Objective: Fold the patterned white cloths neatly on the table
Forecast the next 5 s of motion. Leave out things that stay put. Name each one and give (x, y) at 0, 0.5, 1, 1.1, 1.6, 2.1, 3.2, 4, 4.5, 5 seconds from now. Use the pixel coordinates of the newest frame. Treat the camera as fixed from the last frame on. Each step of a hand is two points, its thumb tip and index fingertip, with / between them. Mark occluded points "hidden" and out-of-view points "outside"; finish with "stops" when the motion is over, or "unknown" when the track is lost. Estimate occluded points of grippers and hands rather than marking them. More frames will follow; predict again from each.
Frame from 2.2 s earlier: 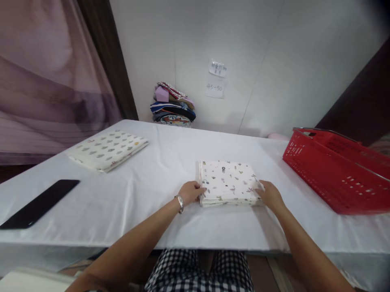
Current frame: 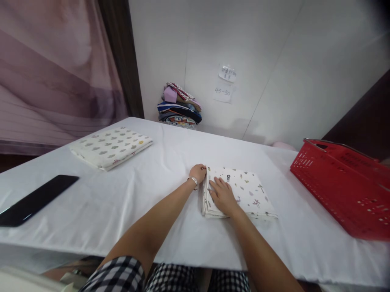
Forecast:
right hand: (211, 191)/(209, 182) (211, 191)/(209, 182) (211, 192)/(207, 183) (209, 193)/(206, 183) (208, 200)/(199, 197) (205, 208)/(195, 206) (265, 186)/(264, 179) (242, 218)/(236, 219) (239, 224)/(233, 219) (237, 226)/(232, 218)

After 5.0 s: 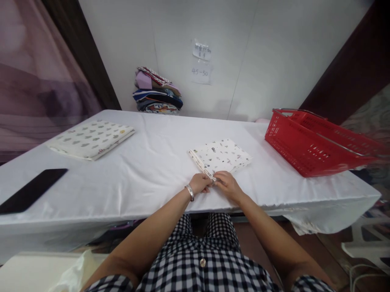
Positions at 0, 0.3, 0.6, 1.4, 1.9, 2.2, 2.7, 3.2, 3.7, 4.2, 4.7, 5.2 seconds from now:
left hand: (212, 181)/(211, 183) (214, 180)/(212, 183) (209, 177)/(209, 178) (209, 175)/(208, 179) (196, 164)/(196, 163) (188, 153)/(189, 146) (189, 151)/(194, 149) (188, 151)/(192, 151) (189, 152)/(194, 149) (189, 152)/(194, 149) (188, 151)/(193, 149) (193, 149)/(195, 146)

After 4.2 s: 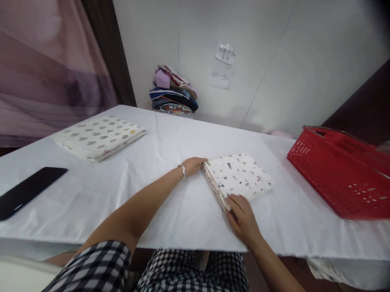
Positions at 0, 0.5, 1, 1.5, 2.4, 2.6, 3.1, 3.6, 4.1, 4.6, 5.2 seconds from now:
folded white cloth with small prints: (237, 178) (237, 178) (238, 178) (219, 171) (217, 171) (216, 171) (215, 171) (214, 173) (212, 173) (211, 174) (214, 171)
left hand: (201, 164)/(207, 160) (201, 162)/(205, 160) (207, 161)/(208, 157) (196, 180)/(193, 173) (214, 184)/(212, 172) (213, 185)/(212, 173) (211, 173)/(207, 163) (211, 173)/(207, 164) (212, 156)/(206, 148) unknown
right hand: (231, 211)/(225, 199) (230, 211)/(224, 199) (224, 213)/(222, 199) (242, 201)/(232, 195) (218, 174)/(220, 163) (218, 170)/(222, 162) (216, 166)/(221, 159) (221, 156)/(227, 151) (222, 156)/(228, 151) (216, 157)/(221, 151) (222, 194)/(223, 182)

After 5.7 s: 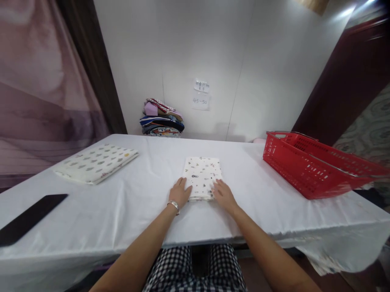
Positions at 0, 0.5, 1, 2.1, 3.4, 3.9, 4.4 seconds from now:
folded white cloth with small prints: (202, 178) (203, 178) (211, 184) (210, 187) stops
left hand: (190, 186)/(186, 179) (189, 188)/(179, 184) (198, 195)/(194, 193) (199, 175)/(196, 169) stops
right hand: (214, 190)/(213, 184) (220, 186)/(224, 180) (235, 184)/(237, 176) (217, 173)/(218, 169) (216, 160)/(216, 162) stops

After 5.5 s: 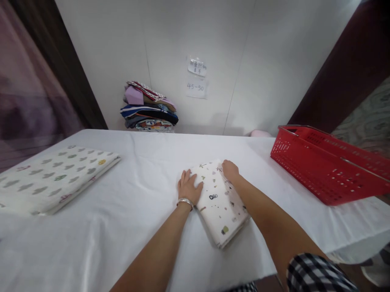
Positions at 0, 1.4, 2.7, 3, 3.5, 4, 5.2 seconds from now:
folded white cloth with small prints: (218, 200) (218, 200) (225, 194) stops
left hand: (201, 183)/(197, 176) (202, 183)/(197, 176) (189, 184)/(188, 186) (208, 189)/(204, 178) (213, 205)/(205, 197) (218, 189)/(210, 177) (212, 188)/(205, 178)
right hand: (223, 165)/(223, 166) (213, 171)/(215, 163) (245, 177)/(243, 169) (216, 220)/(215, 198) (261, 218)/(251, 206) (235, 197)/(234, 185) (258, 196)/(256, 185)

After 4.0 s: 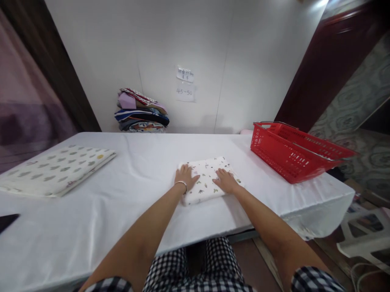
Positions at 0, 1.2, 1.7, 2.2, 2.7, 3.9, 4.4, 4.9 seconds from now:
folded white cloth with small prints: (207, 179) (208, 179) (207, 180) (192, 184) (189, 179) (184, 184) (186, 187) (186, 186)
left hand: (200, 175)/(194, 167) (195, 175)/(190, 168) (186, 187)/(177, 179) (164, 179)/(157, 175) (168, 162)/(158, 162) (201, 158)/(199, 159) (200, 158)/(199, 157) (199, 156)/(200, 155)
right hand: (213, 181)/(214, 172) (232, 179)/(233, 172) (236, 188)/(234, 181) (218, 178)/(216, 173) (210, 180)/(213, 183) (203, 162)/(201, 161) (203, 163)/(204, 154) (203, 163)/(203, 155)

